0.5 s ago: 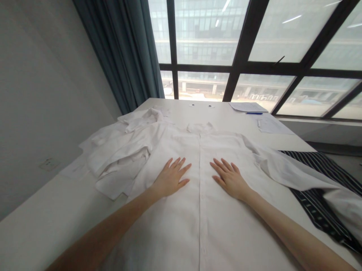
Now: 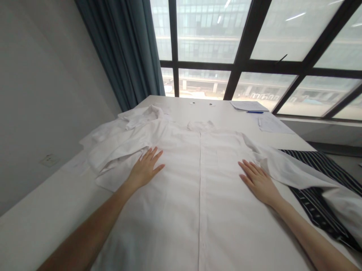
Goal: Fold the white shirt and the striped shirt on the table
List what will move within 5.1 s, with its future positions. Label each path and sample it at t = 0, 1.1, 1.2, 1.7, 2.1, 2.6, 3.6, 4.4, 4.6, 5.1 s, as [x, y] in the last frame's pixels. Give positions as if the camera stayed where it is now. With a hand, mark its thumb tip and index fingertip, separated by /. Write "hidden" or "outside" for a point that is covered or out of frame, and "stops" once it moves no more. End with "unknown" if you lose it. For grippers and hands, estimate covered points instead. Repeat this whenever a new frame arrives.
white long-sleeved button-up shirt: [201, 192] [202, 193] [202, 193] [202, 192] [202, 192] [202, 192] [202, 184] stops
left hand: [164, 165]/[163, 153] [151, 151]/[151, 144] [150, 152]/[152, 144] [150, 156]/[155, 149] [176, 174]/[178, 160] [173, 174]/[173, 161] [195, 136]/[193, 125] [187, 132]/[192, 127] [188, 130]/[190, 128] [197, 136]/[199, 131]
right hand: [241, 176]/[239, 164] [251, 172]/[246, 167] [251, 172]/[246, 167] [253, 173]/[247, 166] [242, 179]/[238, 166] [244, 179]/[241, 167] [214, 128]/[213, 126] [219, 134]/[215, 133] [216, 136]/[215, 131] [210, 135]/[206, 130]

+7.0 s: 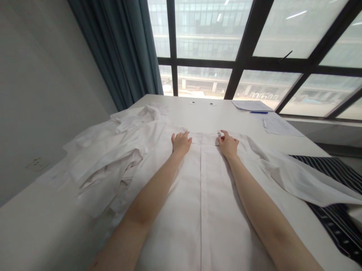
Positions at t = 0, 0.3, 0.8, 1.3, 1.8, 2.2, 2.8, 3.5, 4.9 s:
white long-sleeved button-up shirt: [204, 197] [204, 197] [203, 197] [203, 196] [204, 197] [204, 197] [203, 198] [204, 201] [204, 220]
left hand: [190, 138]/[189, 133] [187, 137]/[191, 131] [197, 144]/[199, 137] [189, 137]/[191, 134] [190, 139]/[192, 137] [191, 144]/[199, 139] [197, 148]/[200, 141] [196, 148]/[198, 141] [185, 205]/[189, 183]
right hand: [220, 138]/[220, 132] [220, 137]/[218, 135] [213, 141]/[209, 137] [218, 139]/[216, 133] [218, 141]/[213, 138] [217, 141]/[210, 137] [216, 142]/[209, 137] [242, 143]/[242, 138] [230, 202]/[226, 183]

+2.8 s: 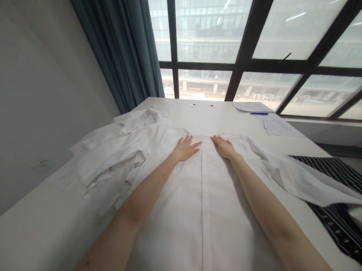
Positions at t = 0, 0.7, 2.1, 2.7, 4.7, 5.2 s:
white long-sleeved button-up shirt: [205, 198] [205, 201] [205, 219] [205, 219] [206, 224] [205, 220]
left hand: [199, 149]/[201, 143] [198, 149]/[200, 142] [187, 205]/[190, 183] outside/[201, 253] [194, 190]/[204, 183] [203, 224]/[203, 189]
right hand: [217, 144]/[210, 138] [243, 145]/[243, 139] [231, 202]/[227, 183] outside/[221, 247] [337, 187]/[330, 174] [216, 241]/[203, 232]

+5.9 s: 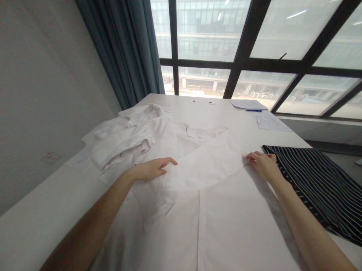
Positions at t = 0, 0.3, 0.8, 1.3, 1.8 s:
left hand: [166, 174]/[176, 166] [164, 186]/[173, 163] [157, 194]/[165, 173] [172, 214]/[174, 205] [171, 219]/[178, 220]

